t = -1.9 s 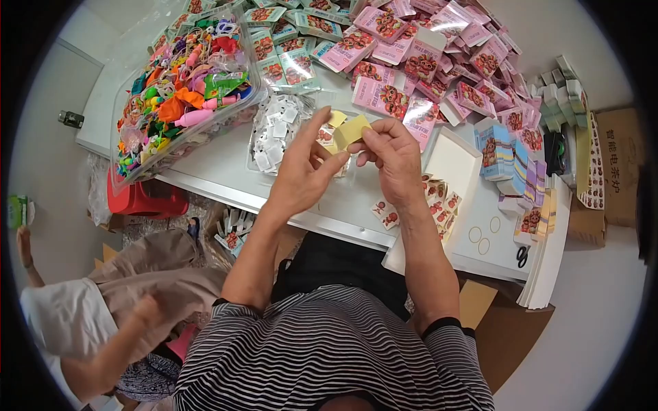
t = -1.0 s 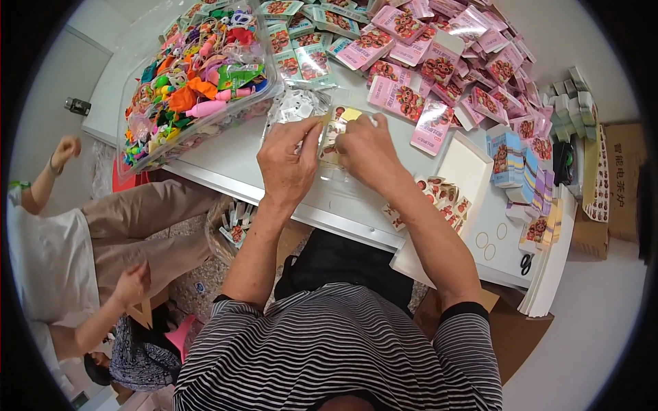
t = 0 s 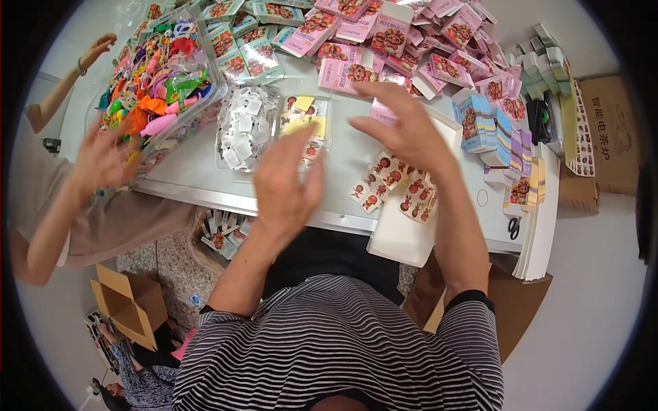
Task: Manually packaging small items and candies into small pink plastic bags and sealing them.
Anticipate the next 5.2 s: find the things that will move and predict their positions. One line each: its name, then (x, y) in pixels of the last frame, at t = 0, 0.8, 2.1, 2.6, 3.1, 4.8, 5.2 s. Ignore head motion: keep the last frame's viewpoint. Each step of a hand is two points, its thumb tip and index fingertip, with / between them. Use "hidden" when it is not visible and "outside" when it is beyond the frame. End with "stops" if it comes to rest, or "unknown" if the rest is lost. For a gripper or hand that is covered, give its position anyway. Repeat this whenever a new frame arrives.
cartoon sticker sheet with yellow backing: (396, 183) (416, 176) (419, 182) (421, 189) (401, 199) (400, 193) (406, 195)
left hand: (324, 160)/(310, 125) (374, 181)/(370, 183) (394, 172)/(391, 132) (396, 166)/(400, 158) (392, 160)/(396, 144) (342, 150)/(339, 136) (425, 176)/(416, 143)
right hand: (356, 125)/(354, 87) (422, 165)/(410, 148) (423, 169)/(411, 143) (414, 175)/(404, 164) (412, 168)/(405, 156) (425, 155)/(420, 153) (437, 151)/(430, 149)

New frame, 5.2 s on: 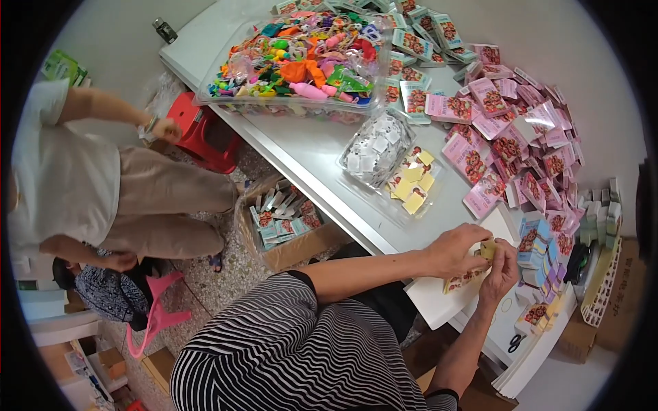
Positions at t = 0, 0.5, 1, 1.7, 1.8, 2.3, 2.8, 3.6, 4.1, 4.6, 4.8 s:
cartoon sticker sheet with yellow backing: (473, 267) (483, 262) (460, 269) (463, 266) (463, 262) (465, 266) (467, 265) (469, 252) (479, 256) (471, 257) (469, 258)
left hand: (483, 263)/(489, 234) (483, 248)/(482, 246) (465, 229)/(465, 227) (472, 230)/(472, 228) (471, 227)/(471, 225) (427, 186)/(436, 164) (478, 231)/(475, 233) (473, 222)/(473, 222) (489, 233)/(490, 234) (487, 240)/(489, 241) (486, 230)/(484, 235)
right hand: (499, 249)/(495, 245) (519, 243)/(513, 237) (496, 189)/(490, 187) (474, 253)/(477, 238) (473, 251)/(472, 241) (478, 250)/(480, 241) (474, 245)/(477, 242) (494, 231)/(492, 232) (508, 234)/(511, 235) (514, 242)/(516, 239) (489, 242)/(491, 236)

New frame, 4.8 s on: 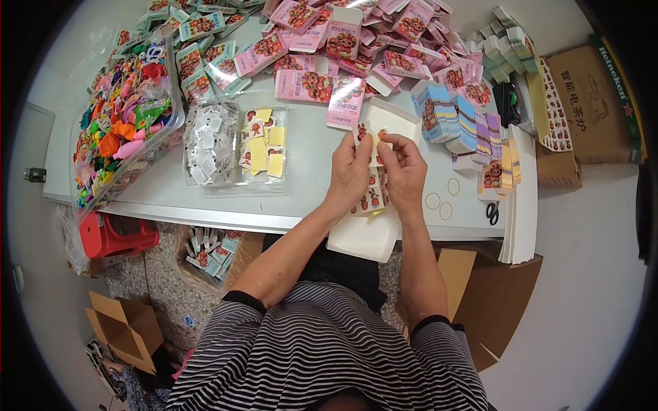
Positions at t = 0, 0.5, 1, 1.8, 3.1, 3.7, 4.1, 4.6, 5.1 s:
cartoon sticker sheet with yellow backing: (371, 175) (375, 175) (382, 179) (366, 186) (385, 165) (376, 170) (385, 168) (380, 166) (379, 172)
left hand: (369, 137)/(372, 142) (371, 135)/(378, 153) (343, 115)/(354, 129) (362, 147)/(362, 152) (338, 152)/(341, 152) (359, 150)/(361, 152) (300, 137)/(298, 131) (380, 168)/(381, 165) (363, 165)/(366, 169)
right hand: (382, 145)/(381, 138) (385, 153)/(381, 151) (388, 158)/(388, 165) (368, 170)/(371, 171) (409, 140)/(409, 138) (372, 163)/(368, 156) (391, 154)/(387, 155) (388, 151)/(380, 149) (409, 136)/(403, 132)

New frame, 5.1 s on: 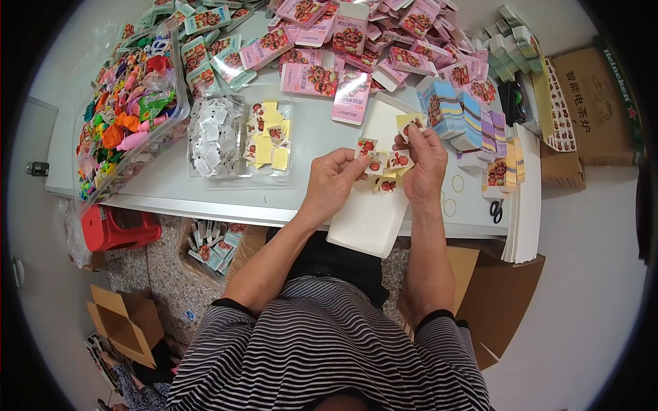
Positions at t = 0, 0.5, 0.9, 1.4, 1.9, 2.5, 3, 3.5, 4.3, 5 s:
cartoon sticker sheet with yellow backing: (383, 166) (365, 175) (367, 168) (377, 171) (377, 172) (361, 178) (367, 175) (365, 178) (369, 169) (386, 160)
left hand: (367, 159)/(371, 163) (350, 160)/(353, 163) (347, 159)/(350, 158) (362, 156)/(365, 151) (356, 162)/(359, 161) (338, 149)/(355, 153) (362, 164)/(363, 161) (363, 165)/(365, 162) (369, 166)/(363, 146) (383, 174)/(380, 152)
right hand: (414, 130)/(407, 127) (330, 113)/(329, 109) (357, 133)/(357, 107) (375, 148)/(372, 143) (393, 110)/(389, 105) (359, 149)/(355, 137) (379, 135)/(377, 132) (374, 150)/(376, 145) (380, 157)/(378, 157) (409, 148)/(400, 145)

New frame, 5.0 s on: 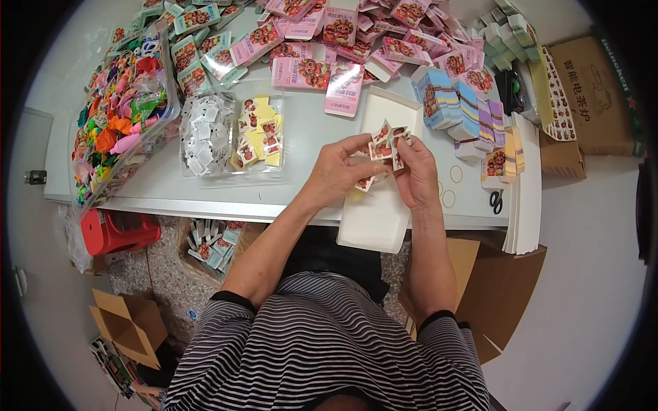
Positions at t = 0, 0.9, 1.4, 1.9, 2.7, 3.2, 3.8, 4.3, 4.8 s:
cartoon sticker sheet with yellow backing: (381, 152) (386, 149) (384, 155) (383, 153) (380, 164) (377, 155) (360, 144) stops
left hand: (379, 166)/(376, 144) (362, 136)/(370, 140) (354, 132)/(370, 140) (366, 139)/(373, 139) (363, 140)/(373, 147) (372, 146)/(380, 151) (358, 134)/(363, 136) (353, 131)/(360, 136) (356, 136)/(363, 142)
right hand: (404, 139)/(396, 137) (404, 145)/(399, 144) (391, 148)/(388, 148) (387, 146)/(384, 149) (376, 147)/(378, 147) (383, 132)/(384, 135) (384, 161)/(384, 158) (384, 162)/(384, 163) (386, 143)/(387, 145)

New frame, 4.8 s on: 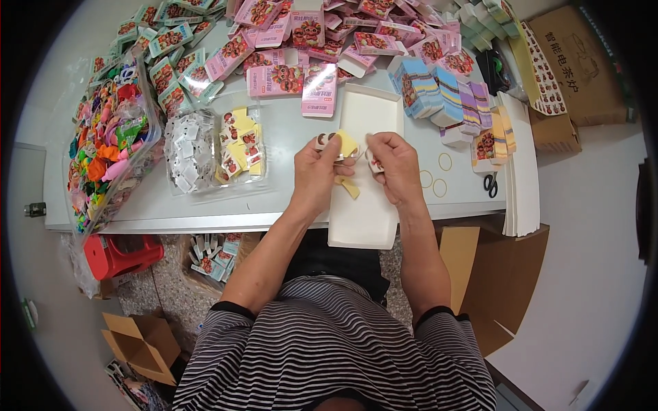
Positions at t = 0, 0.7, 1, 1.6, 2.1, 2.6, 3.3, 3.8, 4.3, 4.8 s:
cartoon sticker sheet with yellow backing: (335, 144) (337, 145) (318, 138) (264, 134) (241, 147) stops
yellow-backed sticker strip: (349, 187) (349, 187) (349, 187) (349, 187) (349, 187) (355, 177) (377, 154) (353, 142) (271, 133) (243, 160)
left hand: (335, 136)/(345, 141) (340, 136)/(351, 139) (310, 130)/(328, 133) (264, 129)/(280, 130) (268, 162)/(254, 141) (343, 182)/(331, 162) (362, 179)/(355, 157) (315, 166)/(318, 159) (224, 169)/(214, 155) (293, 196)/(287, 185)
right hand: (367, 140)/(369, 141) (360, 132)/(350, 122) (358, 145)/(343, 137) (344, 146)/(341, 143) (343, 130)/(347, 103) (352, 181)/(350, 157) (376, 150)/(367, 151) (350, 137)/(345, 144) (253, 132)/(264, 120) (366, 173)/(364, 146)

